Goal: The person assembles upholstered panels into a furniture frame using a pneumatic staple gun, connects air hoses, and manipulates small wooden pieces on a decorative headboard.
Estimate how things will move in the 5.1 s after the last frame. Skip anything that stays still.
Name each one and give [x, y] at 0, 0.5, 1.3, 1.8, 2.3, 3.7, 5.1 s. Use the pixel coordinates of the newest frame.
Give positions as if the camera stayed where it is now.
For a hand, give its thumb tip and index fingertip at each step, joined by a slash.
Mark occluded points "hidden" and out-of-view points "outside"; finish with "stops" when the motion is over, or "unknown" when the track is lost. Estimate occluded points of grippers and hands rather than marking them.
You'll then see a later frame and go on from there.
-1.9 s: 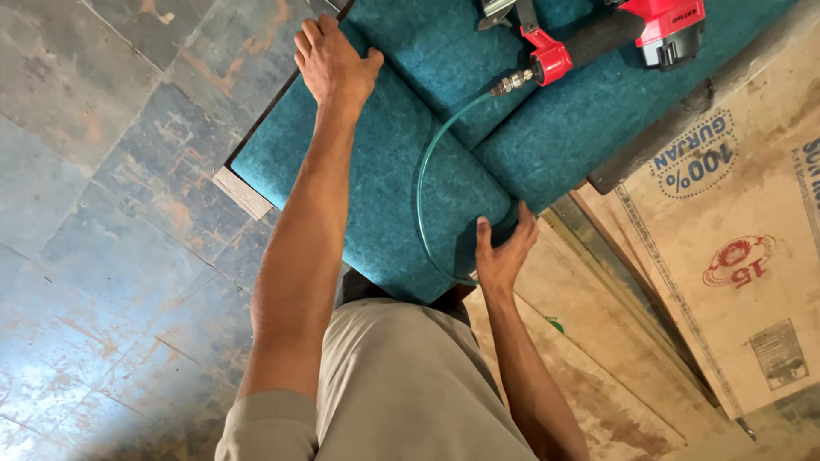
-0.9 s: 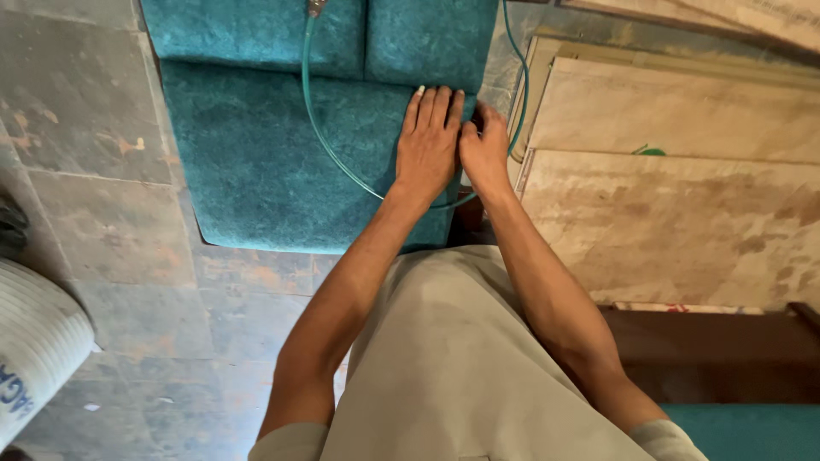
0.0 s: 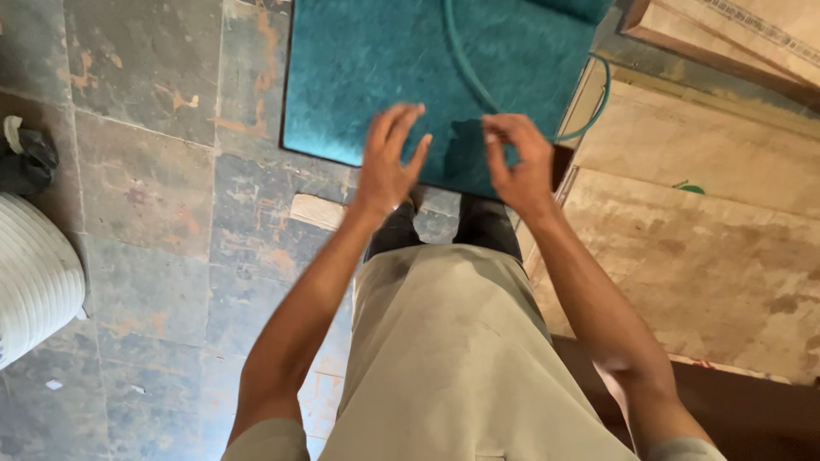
wide rectangular teal upholstered panel: [429, 87] [429, 87] [421, 89] [410, 84] [425, 74] [385, 94] [425, 92]
left hand: [429, 139]/[422, 108] [419, 161]/[390, 163] [352, 35]/[289, 38] [348, 28]/[295, 40] [351, 49]/[294, 42] [350, 67]/[288, 68] [360, 99]/[345, 49]
right hand: [493, 133]/[490, 121] [428, 125]/[418, 98] [390, 7]/outside [379, 4]/outside [357, 53]/outside [285, 52]/[280, 37] [408, 79]/[403, 60]

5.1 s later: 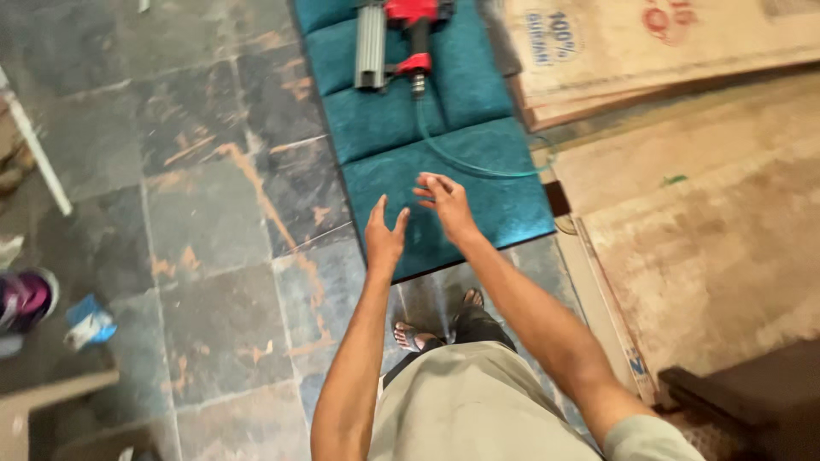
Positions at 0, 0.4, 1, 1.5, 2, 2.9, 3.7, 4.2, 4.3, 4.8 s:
left hand: [405, 210]/[382, 193] [522, 161]/[528, 166] [564, 250]/[565, 262] [560, 231]/[556, 252] [560, 234]/[571, 237] [501, 196]/[511, 204] [239, 131]/[256, 144] [184, 58]/[189, 52] [184, 40]/[191, 36] outside
right hand: [427, 179]/[418, 176] [546, 176]/[530, 164] [574, 279]/[567, 268] [560, 267]/[553, 252] [566, 265]/[557, 245] [512, 224]/[500, 205] [247, 149]/[239, 149] [202, 49]/[209, 60] [209, 21]/[212, 38] outside

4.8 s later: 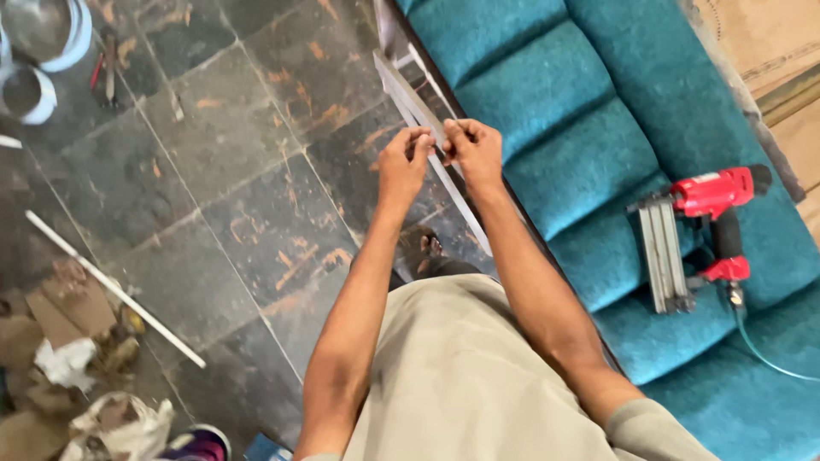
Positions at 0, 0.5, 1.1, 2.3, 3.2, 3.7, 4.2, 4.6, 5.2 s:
left hand: [424, 138]/[428, 133] [467, 11]/outside outside outside outside outside outside outside outside
right hand: [450, 124]/[445, 134] [482, 24]/[525, 16] [481, 4]/outside outside outside outside outside [520, 28]/[524, 21] [425, 82]/[446, 88]

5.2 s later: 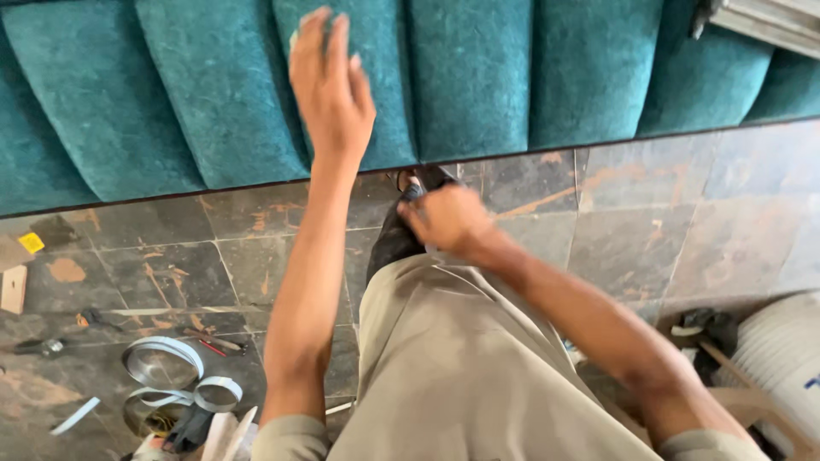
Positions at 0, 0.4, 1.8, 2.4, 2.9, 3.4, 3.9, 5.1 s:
left hand: [352, 56]/[341, 17] [457, 36]/outside [396, 174]/[398, 150] [505, 132]/[511, 112] [555, 125]/[569, 86] [663, 128]/[687, 87] [402, 81]/[372, 48] outside
right hand: [406, 209]/[417, 180] [467, 31]/outside [430, 172]/[442, 123] [565, 155]/[560, 142] [610, 165]/[623, 139] [724, 47]/[719, 33] outside outside

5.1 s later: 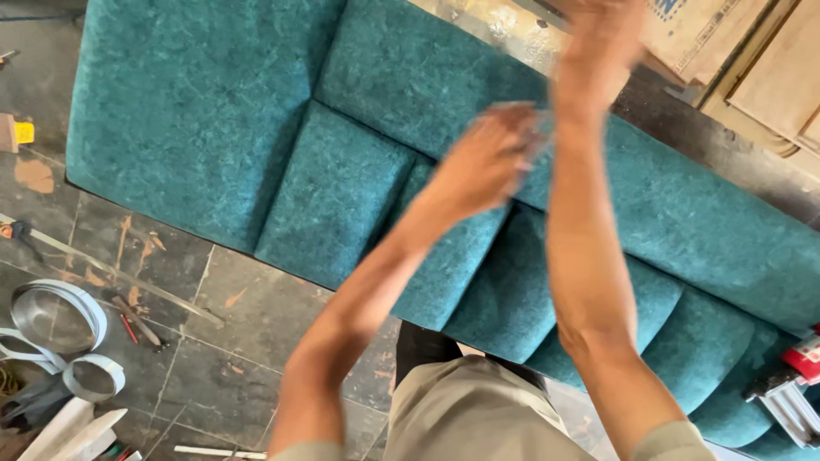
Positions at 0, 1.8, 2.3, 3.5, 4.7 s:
red pneumatic staple gun with air hose: [797, 391] [797, 391] outside outside outside
left hand: [526, 151]/[552, 129] [702, 272]/[713, 241] [689, 279]/[709, 245] outside outside
right hand: [592, 1]/outside outside outside outside unknown

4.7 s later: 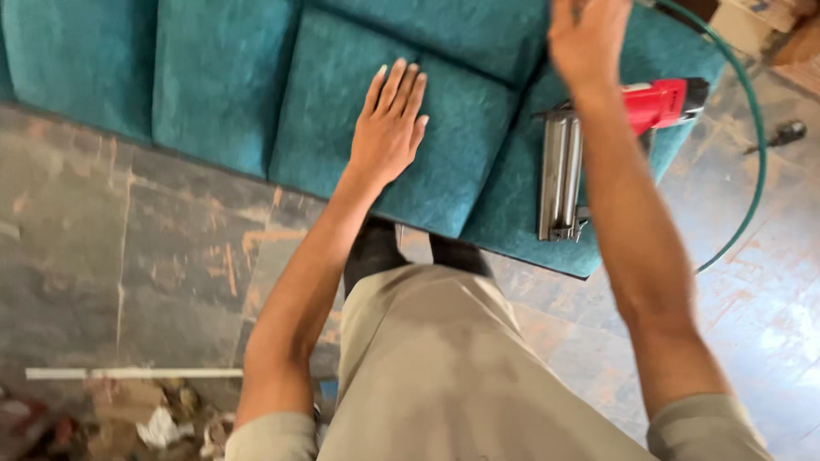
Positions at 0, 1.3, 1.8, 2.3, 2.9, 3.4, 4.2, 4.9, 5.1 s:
left hand: [426, 118]/[422, 79] [388, 192]/[376, 165] [372, 211]/[362, 189] [390, 233]/[367, 210] [217, 225]/[190, 200] outside outside outside outside

